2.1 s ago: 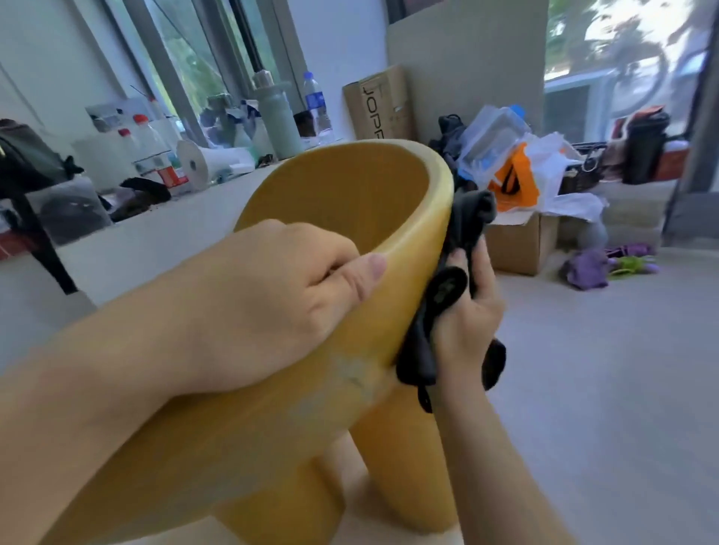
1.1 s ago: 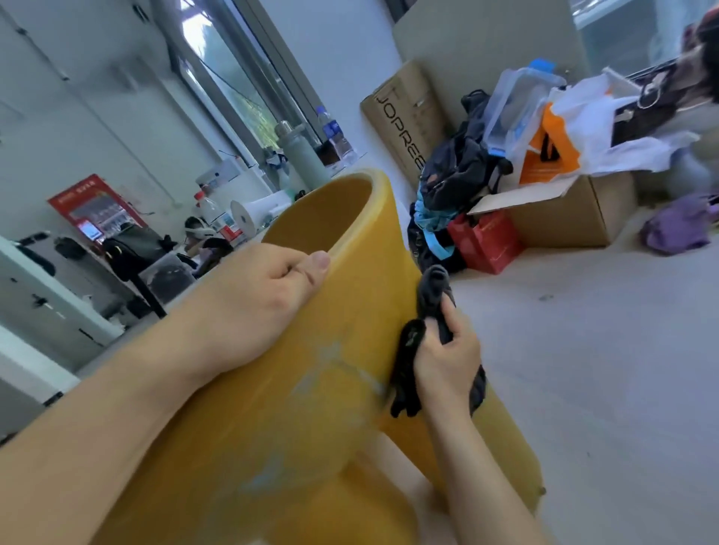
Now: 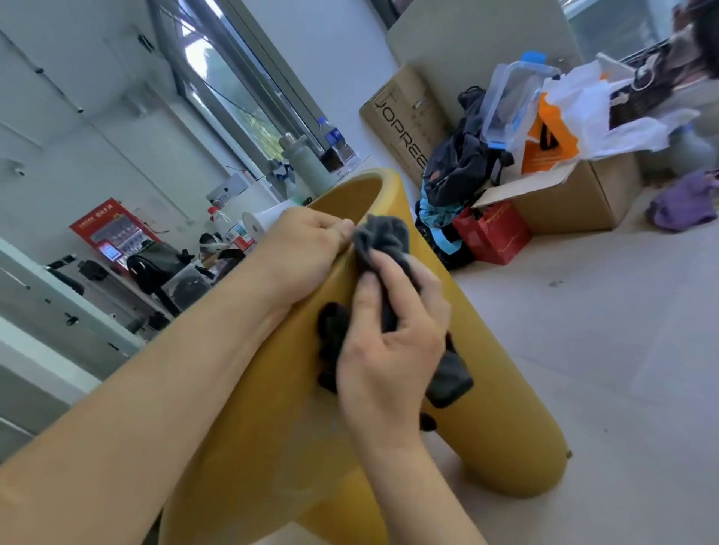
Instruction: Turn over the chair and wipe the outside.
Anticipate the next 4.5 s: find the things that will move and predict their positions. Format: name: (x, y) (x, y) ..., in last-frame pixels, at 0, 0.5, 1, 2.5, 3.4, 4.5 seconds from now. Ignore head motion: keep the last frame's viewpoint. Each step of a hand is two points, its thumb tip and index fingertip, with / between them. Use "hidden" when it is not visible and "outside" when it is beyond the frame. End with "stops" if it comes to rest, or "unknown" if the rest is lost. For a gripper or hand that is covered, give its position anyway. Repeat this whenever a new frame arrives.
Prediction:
yellow plastic tub chair: (315, 371) (310, 387) (374, 363) (371, 352) (344, 358) (325, 345)
dark grey and green towel: (388, 303) (377, 300) (446, 342) (473, 343) (683, 334) (441, 218)
left hand: (351, 225)/(351, 261) (329, 272)/(362, 284) (390, 205)/(415, 237) (458, 257)/(482, 239) (671, 438)/(618, 383) (382, 234)/(401, 260)
right hand: (369, 277)/(368, 250) (354, 267)/(349, 242) (457, 306)/(445, 296) (457, 302)/(455, 256) (696, 229)/(665, 228) (408, 144)/(402, 141)

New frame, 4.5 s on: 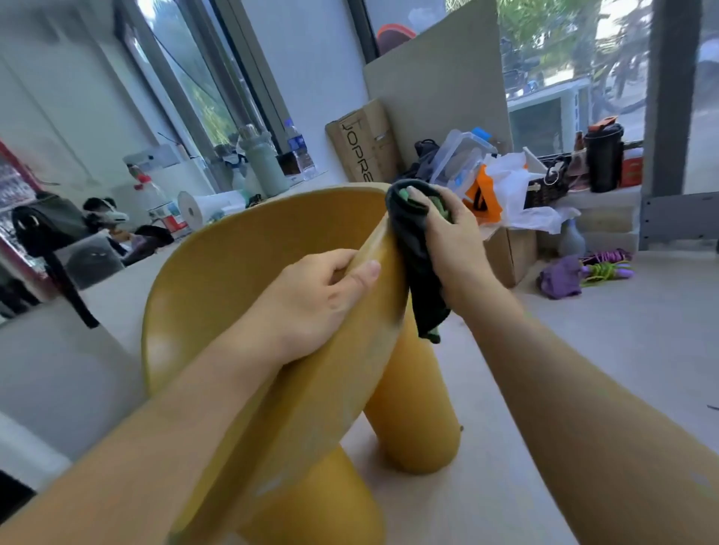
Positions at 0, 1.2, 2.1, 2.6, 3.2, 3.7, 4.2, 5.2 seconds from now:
yellow plastic tub chair: (298, 348) (321, 351) (337, 354) (352, 334) (361, 334) (356, 338) (352, 332) (357, 314)
dark grey and green towel: (418, 253) (407, 324) (398, 391) (402, 382) (433, 303) (388, 392) (400, 380) (397, 374)
left hand: (382, 257)/(386, 282) (375, 249)/(351, 287) (419, 215)/(405, 250) (426, 223)/(435, 220) (418, 238)/(415, 216) (423, 255)/(405, 212) (427, 240)/(407, 206) (406, 288)/(399, 259)
right hand: (406, 185)/(400, 180) (399, 271)/(411, 256) (427, 326)/(413, 327) (430, 322)/(430, 309) (431, 275)/(438, 254) (410, 360)/(409, 352) (426, 339)/(425, 333) (415, 352)/(412, 347)

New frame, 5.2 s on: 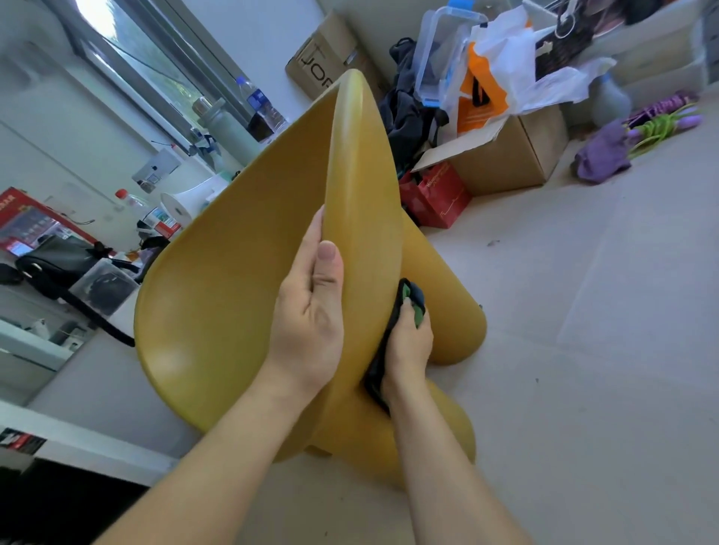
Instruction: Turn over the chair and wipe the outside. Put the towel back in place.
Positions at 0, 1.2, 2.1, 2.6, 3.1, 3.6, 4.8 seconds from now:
yellow plastic tub chair: (298, 287) (297, 281) (300, 283) (292, 283) (291, 303) (288, 308) (237, 326)
dark grey and green towel: (395, 331) (403, 307) (462, 293) (470, 263) (459, 295) (448, 301) (359, 351)
left hand: (328, 241)/(326, 204) (383, 320)/(381, 286) (442, 253)/(440, 227) (366, 398)/(360, 363) (403, 367)/(402, 347) (401, 359)/(404, 324) (321, 316)/(332, 308)
right hand: (408, 303)/(408, 296) (413, 282)/(416, 258) (467, 269)/(466, 258) (439, 227)/(473, 217) (452, 257)/(479, 245) (431, 277)/(461, 263) (348, 316)/(346, 328)

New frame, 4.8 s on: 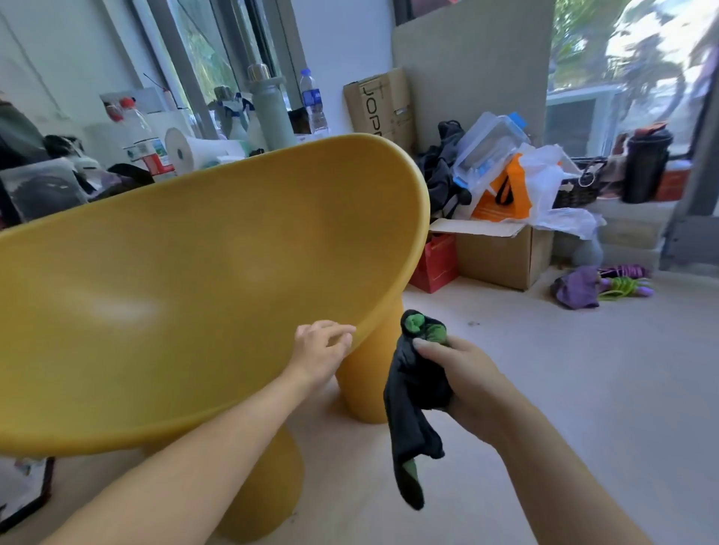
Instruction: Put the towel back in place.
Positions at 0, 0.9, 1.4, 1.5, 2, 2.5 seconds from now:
yellow plastic tub chair: (213, 303) (165, 201) stops
dark grey and green towel: (416, 388) (277, 97) hidden hidden hidden outside
left hand: (350, 332)/(360, 328) (180, 103)/(253, 133) unknown
right hand: (414, 345)/(406, 357) (371, 19)/(342, 50) unknown

